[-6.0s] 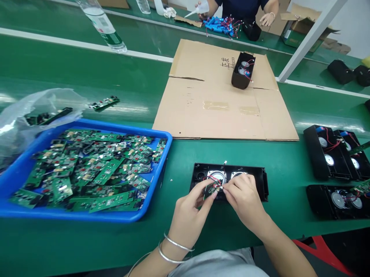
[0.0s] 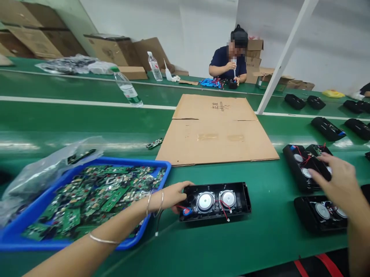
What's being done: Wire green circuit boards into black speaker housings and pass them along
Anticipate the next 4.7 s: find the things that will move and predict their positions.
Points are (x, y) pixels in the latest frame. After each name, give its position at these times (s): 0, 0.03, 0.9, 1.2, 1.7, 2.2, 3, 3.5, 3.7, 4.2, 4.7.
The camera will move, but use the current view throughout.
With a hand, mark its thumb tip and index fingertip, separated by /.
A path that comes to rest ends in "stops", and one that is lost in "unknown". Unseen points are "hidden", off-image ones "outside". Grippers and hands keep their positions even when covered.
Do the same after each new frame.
black speaker housing: (324, 162) (292, 160) stops
green circuit board: (154, 143) (154, 143) (154, 143) (154, 143) (153, 144) (157, 223) (161, 223) (158, 233) (156, 240) (160, 236) (190, 234)
left hand: (186, 199)/(196, 188) (186, 199)/(194, 187) (132, 203)/(142, 198) (148, 158)/(147, 154) (152, 150)/(151, 151) (154, 228)/(158, 218) (156, 236)/(166, 215) (159, 236)/(158, 216) (158, 241)/(159, 219) (162, 242)/(164, 214) (193, 234)/(192, 224)
right hand: (309, 164)/(314, 159) (298, 172)/(301, 165) (162, 221)/(140, 230) (175, 205)/(174, 203) (181, 208)/(179, 213) (166, 212)/(162, 223) (168, 214)/(166, 226) (164, 217)/(165, 230) (164, 219)/(164, 232) (214, 197)/(206, 201) (229, 200)/(223, 204)

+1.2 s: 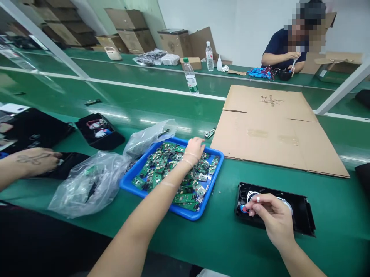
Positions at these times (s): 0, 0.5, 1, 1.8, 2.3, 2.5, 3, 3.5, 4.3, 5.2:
green circuit board: (210, 133) (215, 134) (227, 213) (230, 214) (230, 223) (230, 229) (231, 227) (252, 233) (258, 211) (263, 210)
left hand: (209, 146)/(207, 142) (217, 140)/(214, 141) (230, 218)/(229, 208) (238, 230)/(240, 210) (238, 229)/(238, 210) (239, 235)/(242, 215) (239, 236)/(239, 208) (263, 239)/(257, 226) (263, 213)/(266, 207) (262, 212)/(272, 209)
right hand: (252, 205)/(252, 203) (259, 211)/(254, 213) (244, 208)/(239, 217) (240, 210)/(239, 220) (237, 211)/(238, 223) (238, 213)/(239, 227) (282, 207)/(272, 208) (295, 214)/(287, 215) (274, 208)/(268, 212) (273, 211)/(268, 216)

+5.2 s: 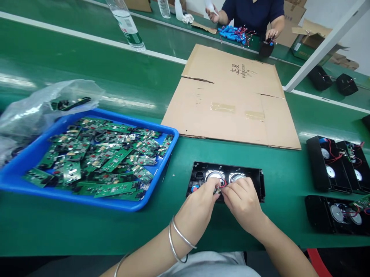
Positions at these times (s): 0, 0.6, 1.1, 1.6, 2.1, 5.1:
black speaker housing: (226, 182) (226, 182) (226, 182) (226, 182) (226, 182) outside
black speaker housing: (267, 49) (267, 49) (267, 49) (267, 49) (267, 49) (245, 126)
green circuit board: (217, 189) (216, 190) (213, 184) (214, 186) (215, 189) (366, 159)
left hand: (213, 193)/(223, 189) (212, 192)/(223, 190) (211, 189)/(216, 181) (212, 190)/(216, 182) (213, 192)/(221, 185) (233, 129)/(226, 129)
right hand: (225, 189)/(220, 195) (222, 184)/(228, 188) (232, 195)/(233, 198) (227, 190)/(224, 193) (227, 191)/(225, 195) outside

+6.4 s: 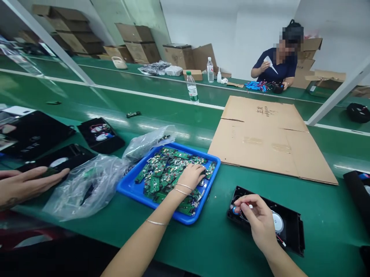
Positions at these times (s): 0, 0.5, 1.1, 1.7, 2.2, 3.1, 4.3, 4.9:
green circuit board: hidden (198, 169) (230, 211) (223, 225) (222, 219) (224, 229) (250, 221) (254, 220)
left hand: (206, 173)/(206, 171) (197, 164)/(201, 166) (220, 224)/(223, 219) (225, 233)/(229, 218) (224, 223)/(228, 210) (229, 234)/(236, 219) (255, 220)/(248, 214) (258, 225)/(256, 216)
right hand: (242, 204)/(240, 205) (244, 203)/(239, 203) (240, 215)/(236, 218) (237, 220)/(230, 224) (234, 219)/(228, 223) (233, 231)/(226, 230) (272, 224)/(266, 220) (266, 220)/(258, 223)

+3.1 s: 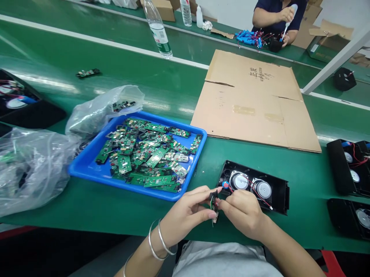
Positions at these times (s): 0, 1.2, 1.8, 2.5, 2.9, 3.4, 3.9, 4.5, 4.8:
green circuit board: (213, 206) (241, 194) (246, 193) (243, 194) (242, 195) (238, 193) (243, 189) (246, 192) (247, 192)
left hand: (219, 211)/(226, 196) (246, 194)/(239, 187) (249, 198)/(247, 188) (246, 199)/(252, 190) (246, 200)/(251, 192) (240, 197)/(241, 188) (248, 194)/(248, 184) (246, 196)/(256, 187) (247, 196)/(257, 187)
right hand: (223, 208)/(215, 206) (263, 195)/(257, 192) (257, 191)/(248, 194) (255, 191)/(249, 193) (252, 191)/(246, 190) (247, 176)/(242, 175) (256, 194)/(250, 196) (253, 193)/(250, 190) (253, 192)/(251, 194)

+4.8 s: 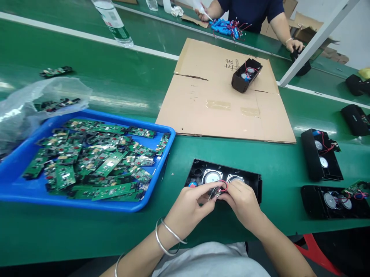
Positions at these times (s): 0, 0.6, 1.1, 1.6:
green circuit board: (215, 192) (233, 194) (234, 193) (224, 192)
left hand: (214, 197)/(226, 185) (231, 197)/(226, 188) (231, 197)/(228, 188) (227, 200)/(225, 187)
right hand: (220, 192)/(222, 193) (248, 199)/(242, 198) (245, 195)/(239, 195) (259, 198)/(257, 183)

